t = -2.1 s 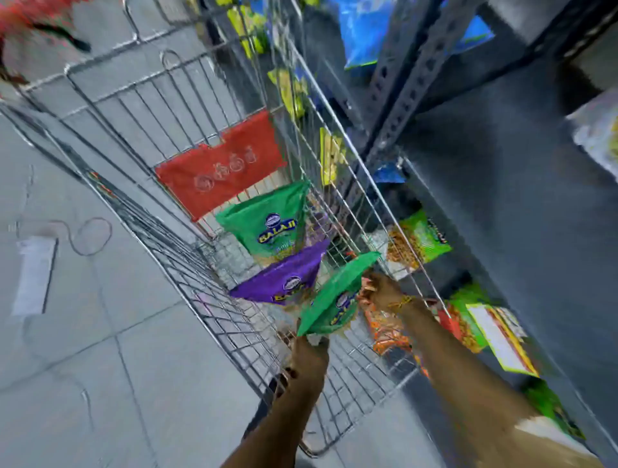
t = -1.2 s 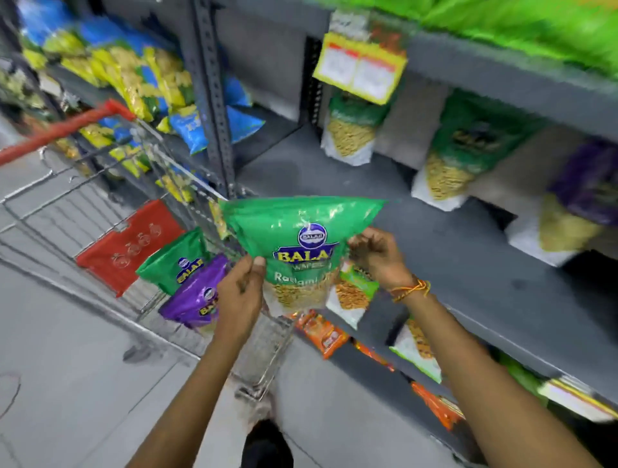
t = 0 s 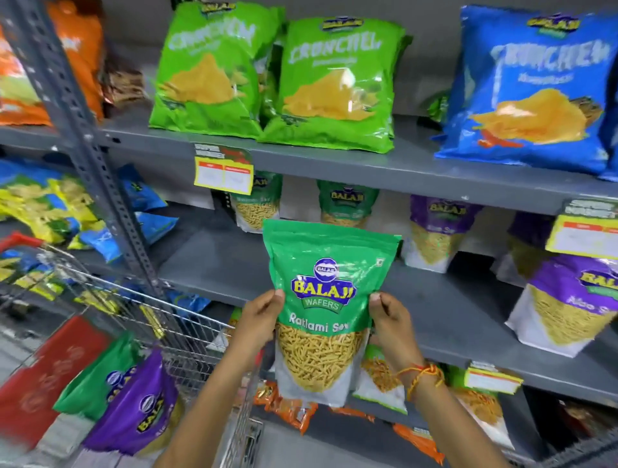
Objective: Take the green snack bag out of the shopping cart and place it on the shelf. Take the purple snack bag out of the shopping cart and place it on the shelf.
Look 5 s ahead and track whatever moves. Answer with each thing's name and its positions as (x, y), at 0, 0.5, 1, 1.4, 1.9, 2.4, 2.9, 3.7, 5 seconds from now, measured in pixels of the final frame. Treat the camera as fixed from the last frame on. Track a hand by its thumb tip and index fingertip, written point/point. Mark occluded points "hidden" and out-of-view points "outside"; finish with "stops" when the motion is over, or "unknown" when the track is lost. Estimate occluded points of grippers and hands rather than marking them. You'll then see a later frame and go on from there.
green Ratlami Sev snack bag: (323, 307) (221, 219) (225, 221) (231, 219) stops
purple Aloo Sev snack bag: (143, 413) (143, 413) (143, 413) (143, 413) (143, 413) (148, 395) (209, 315) (483, 355) (479, 265)
left hand: (282, 292)/(297, 293) (199, 212)/(205, 214) (201, 212)/(206, 213) (166, 302)/(176, 307) unknown
right hand: (370, 296)/(359, 305) (254, 220)/(249, 216) (251, 223)/(253, 219) (223, 278)/(226, 273) (179, 379)/(170, 373) (180, 382)/(181, 380) (256, 319)/(261, 309) (519, 333)/(528, 356) (509, 272)/(512, 263)

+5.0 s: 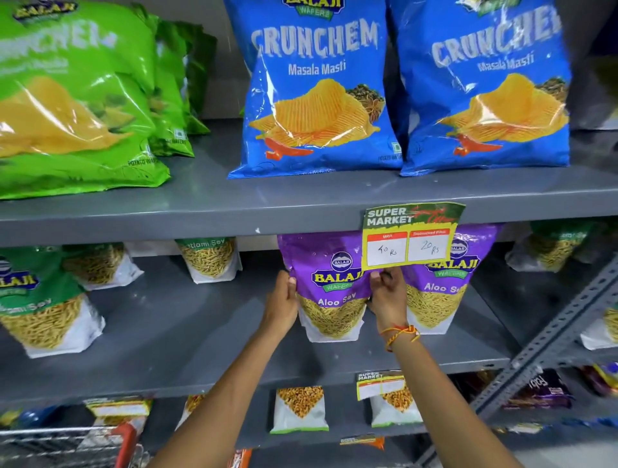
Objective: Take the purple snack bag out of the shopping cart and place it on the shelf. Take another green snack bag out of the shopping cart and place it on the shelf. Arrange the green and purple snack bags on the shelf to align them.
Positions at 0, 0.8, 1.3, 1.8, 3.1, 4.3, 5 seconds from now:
green Ratlami Sev snack bag: (39, 301) (39, 301) (39, 301) (39, 301) (39, 301) (39, 301) (65, 308)
green Ratlami Sev snack bag: outside outside outside outside outside (161, 287) (167, 287)
left hand: (294, 276)/(296, 282) outside outside outside (100, 454)/outside (136, 292)/(137, 298) (25, 337)/(7, 306)
right hand: (372, 274)/(373, 263) outside outside outside (265, 409)/(278, 448) (215, 289)/(208, 289) (180, 325)/(199, 294)

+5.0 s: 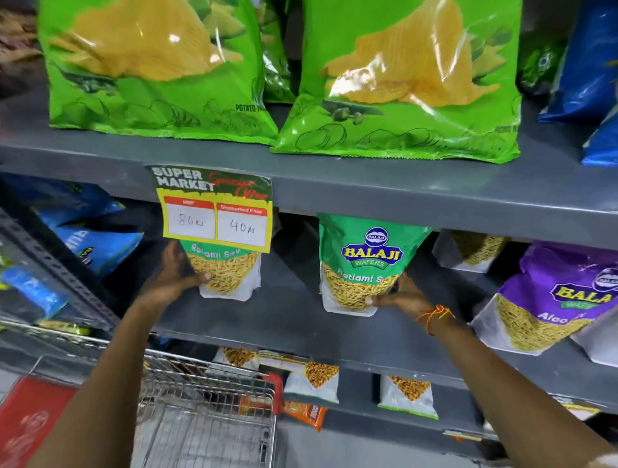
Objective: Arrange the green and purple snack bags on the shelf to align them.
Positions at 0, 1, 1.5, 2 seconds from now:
green Ratlami Sev snack bag: (222, 253) (221, 252) (205, 248) (205, 248)
purple Aloo Sev snack bag: (550, 299) (550, 299) (550, 299) (540, 290)
purple Aloo Sev snack bag: (603, 338) (603, 338) (603, 338) outside
left hand: (206, 278)/(187, 244) (217, 281)/(197, 249) (454, 371)/(438, 338) (552, 347)/(487, 293)
right hand: (364, 302)/(369, 270) (357, 310)/(366, 276) (469, 366)/(464, 355) outside

